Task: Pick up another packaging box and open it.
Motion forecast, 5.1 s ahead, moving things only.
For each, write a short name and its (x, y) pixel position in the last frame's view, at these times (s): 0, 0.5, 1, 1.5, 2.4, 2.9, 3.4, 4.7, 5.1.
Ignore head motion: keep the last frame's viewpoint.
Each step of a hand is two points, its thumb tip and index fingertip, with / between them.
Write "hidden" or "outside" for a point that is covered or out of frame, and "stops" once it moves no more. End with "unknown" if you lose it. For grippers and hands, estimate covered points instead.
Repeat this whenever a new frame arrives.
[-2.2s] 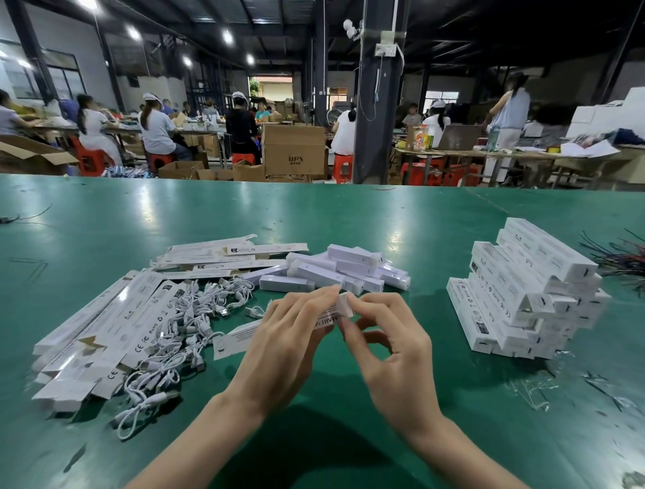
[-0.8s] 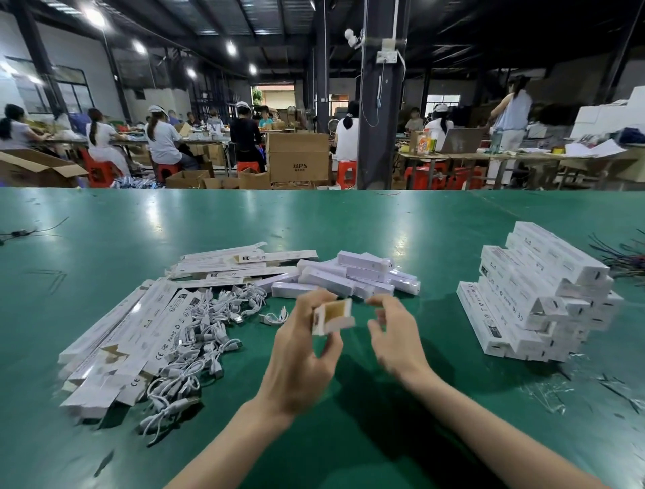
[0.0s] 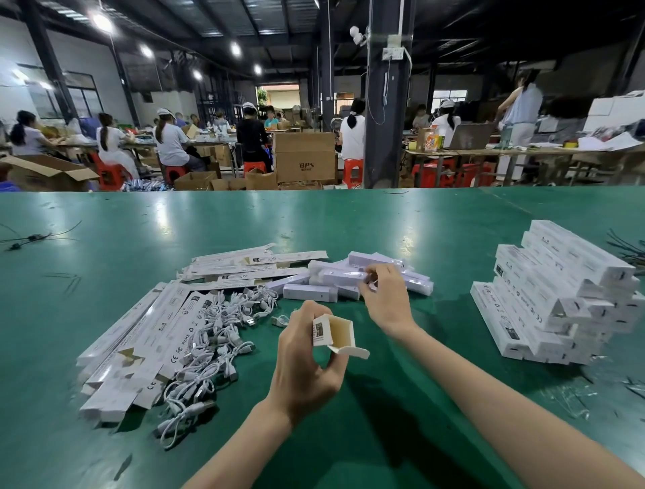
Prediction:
white printed packaging box: (331, 331) (333, 327) (332, 328) (324, 325) (359, 355) (343, 346) (340, 342) stops
white rectangular light bar: (345, 277) (386, 264) (406, 288) (417, 299) hidden hidden hidden hidden hidden
coiled white USB cable: (281, 321) (281, 321) (281, 321) (281, 321) (281, 321) (281, 321) hidden (393, 336) (401, 341)
left hand: (344, 334)/(331, 327) (341, 335)/(338, 321) (338, 330)/(334, 328) (333, 333)/(329, 321) (371, 347)/(365, 343) (367, 326)/(345, 319) (351, 331)/(336, 320) (354, 347)/(352, 330) (349, 349)/(350, 331)
right hand: (364, 280)/(365, 272) (425, 230)/(406, 222) (445, 262)/(421, 256) (441, 292)/(425, 271) (378, 368)/(379, 347) (330, 310)/(318, 300) (320, 306)/(326, 309) (387, 335)/(400, 326) (396, 338)/(404, 327)

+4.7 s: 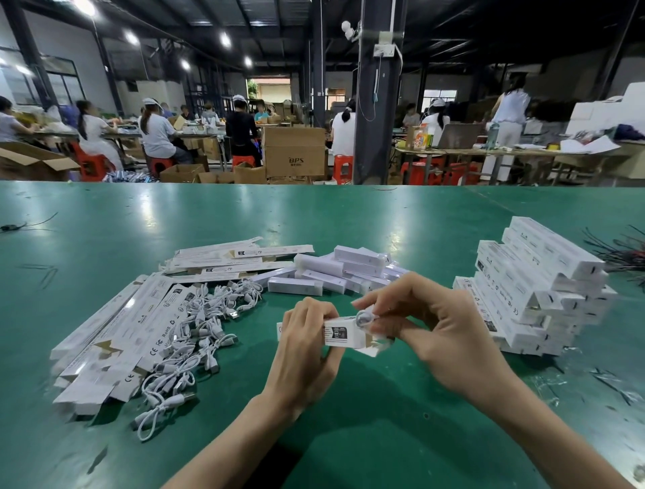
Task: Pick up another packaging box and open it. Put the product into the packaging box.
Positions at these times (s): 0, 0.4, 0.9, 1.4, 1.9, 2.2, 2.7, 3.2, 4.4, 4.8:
white printed packaging box: (328, 332) (325, 333) (327, 338) (324, 335) (325, 335) (318, 324) (317, 324) (325, 330) stops
coiled white USB cable: (370, 326) (380, 331) (375, 359) (374, 349) (407, 393) (407, 393) (399, 354) (389, 304) hidden hidden
left hand: (335, 339)/(333, 322) (331, 341)/(332, 324) (327, 336)/(336, 323) (326, 334)/(332, 324) (334, 339)/(337, 324) (332, 327)/(328, 316) (330, 327)/(327, 316) (335, 336)/(333, 322) (339, 328)/(335, 316) (338, 331)/(336, 320)
right hand: (366, 326)/(378, 316) (376, 329)/(383, 318) (382, 350)/(370, 343) (368, 340)/(372, 337) (380, 355)/(352, 321) (387, 342)/(390, 326) (389, 351)/(395, 358) (387, 324)/(384, 298) (379, 329)/(376, 322) (375, 338)/(377, 326)

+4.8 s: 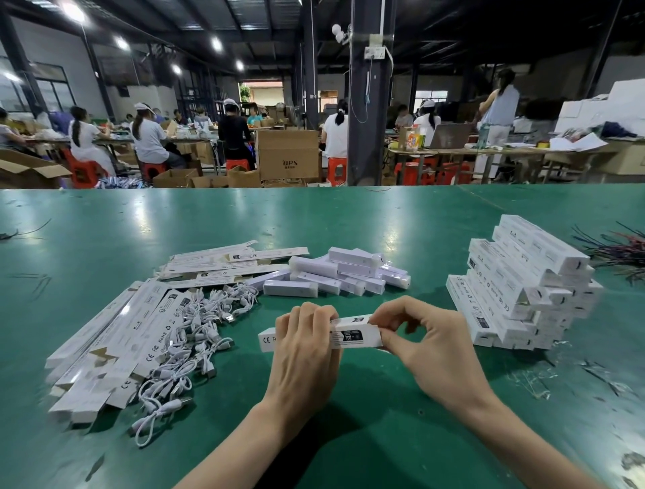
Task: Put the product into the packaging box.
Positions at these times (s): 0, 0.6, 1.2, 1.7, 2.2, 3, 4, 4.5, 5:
white printed packaging box: (321, 335) (318, 332) (319, 332) (317, 344) (313, 341) (311, 342) (310, 343) (310, 341) (319, 348)
left hand: (334, 331)/(332, 321) (334, 339)/(327, 318) (337, 339)/(333, 318) (367, 359)/(345, 338) (366, 354)/(347, 327) (369, 362)/(352, 329) (367, 372)/(354, 335) (362, 354)/(354, 331) (368, 360)/(367, 334)
right hand: (370, 337)/(370, 326) (362, 334)/(371, 307) (369, 343)/(376, 333) (358, 355)/(360, 354) (358, 340)/(366, 336) (357, 338)/(369, 341) (369, 352)/(359, 343) (362, 337)/(350, 343) (361, 349)/(354, 346)

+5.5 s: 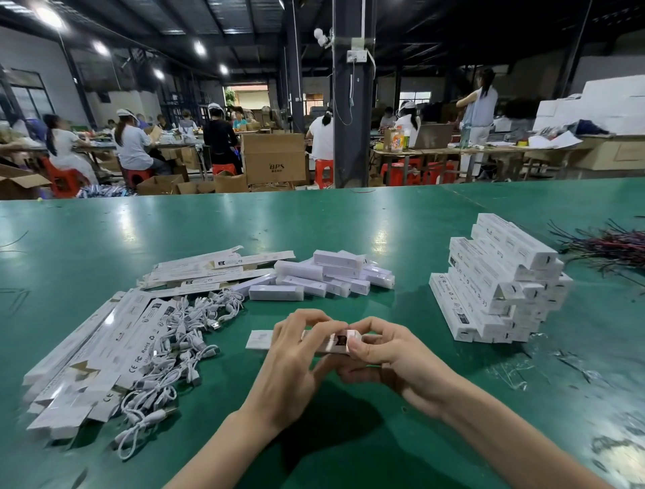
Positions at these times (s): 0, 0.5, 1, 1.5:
white printed packaging box: (304, 341) (322, 332) (347, 323) (417, 279)
left hand: (346, 356)/(345, 323) (330, 345)/(327, 322) (334, 341)/(333, 304) (422, 267)/(413, 269)
right hand: (343, 346)/(340, 343) (358, 329)/(350, 326) (376, 302)/(372, 305) (382, 344)/(366, 323)

